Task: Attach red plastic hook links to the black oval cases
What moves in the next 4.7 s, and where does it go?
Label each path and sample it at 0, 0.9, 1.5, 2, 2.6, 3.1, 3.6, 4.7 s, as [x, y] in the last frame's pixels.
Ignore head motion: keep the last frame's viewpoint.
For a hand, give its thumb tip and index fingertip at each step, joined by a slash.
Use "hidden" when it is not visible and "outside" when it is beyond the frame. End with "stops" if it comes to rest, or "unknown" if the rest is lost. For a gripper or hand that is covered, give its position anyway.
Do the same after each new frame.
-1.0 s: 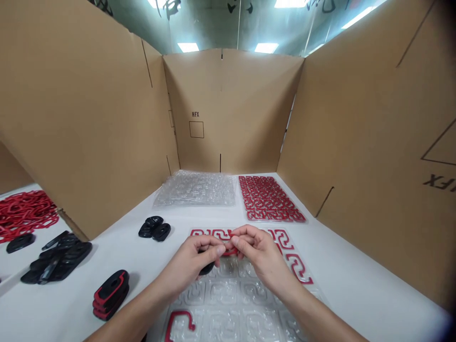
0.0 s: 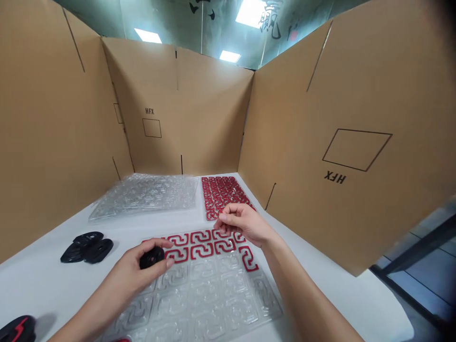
black oval case: [151, 257] hidden hidden hidden hidden hidden [164, 260] [101, 227]
red plastic hook link: [223, 228] [219, 244] [225, 262] [226, 263] [230, 263] [231, 266] hidden hidden
left hand: [173, 260]/[171, 247] [155, 232]/[158, 239] [162, 237]/[165, 242] [163, 238]/[165, 245] [163, 240]/[165, 246] [162, 241]/[165, 246] [172, 267]/[175, 255] [104, 227]/[102, 221]
right hand: [220, 216]/[226, 224] [219, 256]/[214, 247] [235, 268]/[228, 257] [236, 264]/[232, 255] [224, 260]/[223, 253] [232, 253]/[230, 249] [190, 257]/[196, 263] [182, 259]/[178, 269]

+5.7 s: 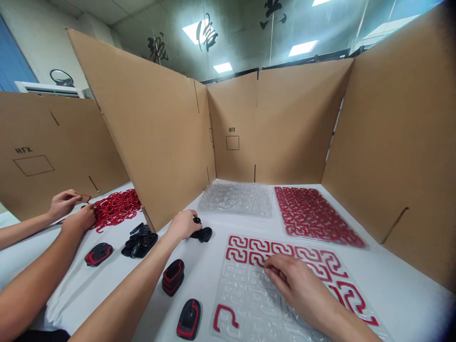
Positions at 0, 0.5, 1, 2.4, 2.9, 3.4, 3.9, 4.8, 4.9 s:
black oval case: [197, 220] [197, 221] [209, 225] [207, 229] [204, 227] [200, 222] stops
black oval case: [189, 318] [189, 318] [189, 318] [189, 318] [189, 318] [189, 318] [197, 313] [259, 254] [257, 255]
red plastic hook link: [187, 328] [187, 328] [187, 328] [187, 328] [187, 328] [187, 328] [197, 311] [258, 255] [257, 256]
left hand: [198, 226]/[197, 220] [202, 224]/[197, 220] [216, 228]/[213, 222] [209, 234]/[204, 230] [206, 233]/[202, 229] [207, 227]/[198, 214] [195, 322]/[191, 311] [259, 246]/[257, 256] [256, 244]/[257, 256]
right hand: [269, 269]/[264, 276] [269, 271]/[265, 278] [270, 272]/[265, 278] [269, 272]/[266, 279] [267, 272]/[263, 277] [267, 271]/[264, 278] [265, 271]/[259, 275] [262, 261]/[256, 239] [261, 263]/[254, 242]

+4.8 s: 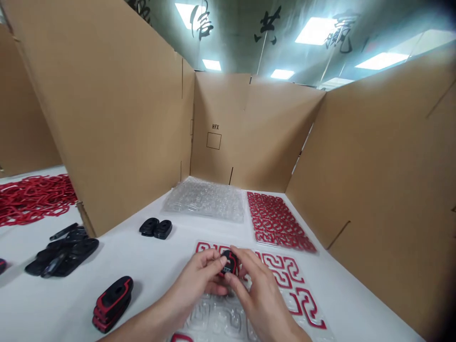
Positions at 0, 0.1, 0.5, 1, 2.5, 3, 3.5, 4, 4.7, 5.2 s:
black oval case: [229, 264] [227, 265] [225, 268] [220, 258] [223, 258] [219, 252] [218, 260] [214, 254] stops
red plastic hook link: [231, 270] [229, 271] [224, 275] [236, 266] [233, 263] [231, 258] [230, 264] [227, 260] [229, 263] [230, 257]
left hand: [232, 258]/[228, 269] [229, 256]/[227, 268] [227, 256]/[223, 268] [222, 249]/[230, 250] [226, 251]/[233, 256] [224, 255]/[228, 252] [226, 264]/[230, 261] [225, 256]/[227, 250] [219, 259]/[224, 245] [226, 257]/[228, 254]
right hand: [232, 274]/[228, 249] [231, 276]/[225, 252] [223, 283]/[222, 251] [239, 256]/[237, 269] [237, 269]/[231, 258] [233, 265]/[230, 261] [233, 266]/[229, 277] [233, 267]/[227, 271] [233, 274]/[223, 274] [235, 267]/[226, 264]

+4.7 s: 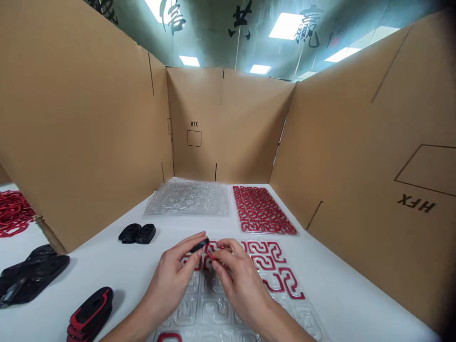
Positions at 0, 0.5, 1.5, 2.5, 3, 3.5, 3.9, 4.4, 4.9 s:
black oval case: [199, 246] [199, 246] [201, 256] [196, 248] [205, 252] [209, 266] [209, 265] [207, 261] [205, 261]
red plastic hook link: [211, 253] [211, 246] [220, 249] [213, 244] [220, 250] [221, 255] [220, 253] [222, 251] [228, 253]
left hand: [202, 250]/[208, 237] [208, 248]/[211, 245] [206, 254]/[206, 257] [200, 246]/[197, 249] [205, 243]/[211, 250] [214, 263]/[216, 262] [216, 261]/[216, 260] [214, 259]/[215, 254] [213, 264]/[214, 258]
right hand: [216, 263]/[207, 265] [217, 256]/[208, 255] [223, 246]/[222, 245] [216, 250]/[215, 246] [222, 241]/[223, 251] [218, 249]/[217, 251] [219, 245]/[217, 255] [224, 249]/[216, 240] [219, 250]/[214, 248]

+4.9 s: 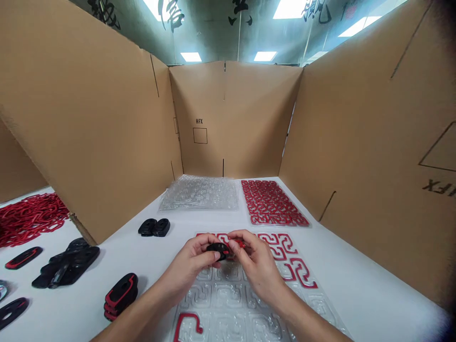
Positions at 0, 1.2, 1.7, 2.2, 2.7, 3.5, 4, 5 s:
black oval case: [217, 251] [211, 250] [211, 253] [212, 250] [211, 255] [205, 252] [202, 249] [199, 252]
red plastic hook link: [239, 244] [232, 251] [232, 252] [224, 254] [230, 240] [219, 241] [219, 242] [218, 249]
left hand: [224, 254]/[225, 248] [221, 255]/[225, 250] [219, 256]/[219, 256] [220, 245]/[223, 247] [222, 246]/[224, 245] [217, 235]/[216, 245] [213, 232]/[214, 240] [213, 233]/[206, 250]
right hand: [230, 242]/[226, 240] [231, 235]/[227, 236] [230, 241]/[228, 239] [223, 247]/[226, 250] [233, 236]/[236, 237] [226, 242]/[224, 256] [225, 243]/[224, 243] [229, 239]/[225, 240]

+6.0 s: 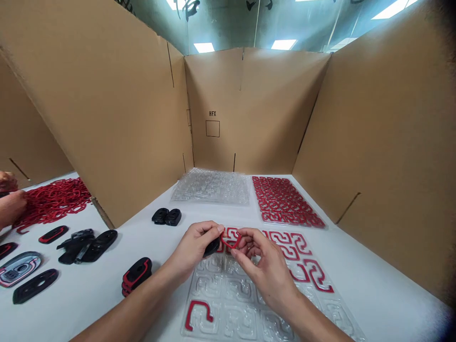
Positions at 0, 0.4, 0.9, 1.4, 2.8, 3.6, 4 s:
black oval case: [212, 246] [215, 250] [213, 249] [201, 232] [205, 220] [157, 201] [162, 209]
red plastic hook link: [232, 240] [237, 242] [233, 243] [232, 245] [209, 265] stops
left hand: [225, 226]/[223, 240] [230, 230]/[229, 242] [229, 227]/[223, 244] [205, 207]/[211, 218] [217, 227]/[211, 209] [158, 206]/[161, 197] [166, 207]/[158, 204]
right hand: [234, 251]/[234, 237] [236, 250]/[236, 247] [235, 250]/[235, 234] [233, 252]/[229, 240] [221, 280]/[214, 278] [226, 277]/[217, 278] [222, 276]/[215, 278]

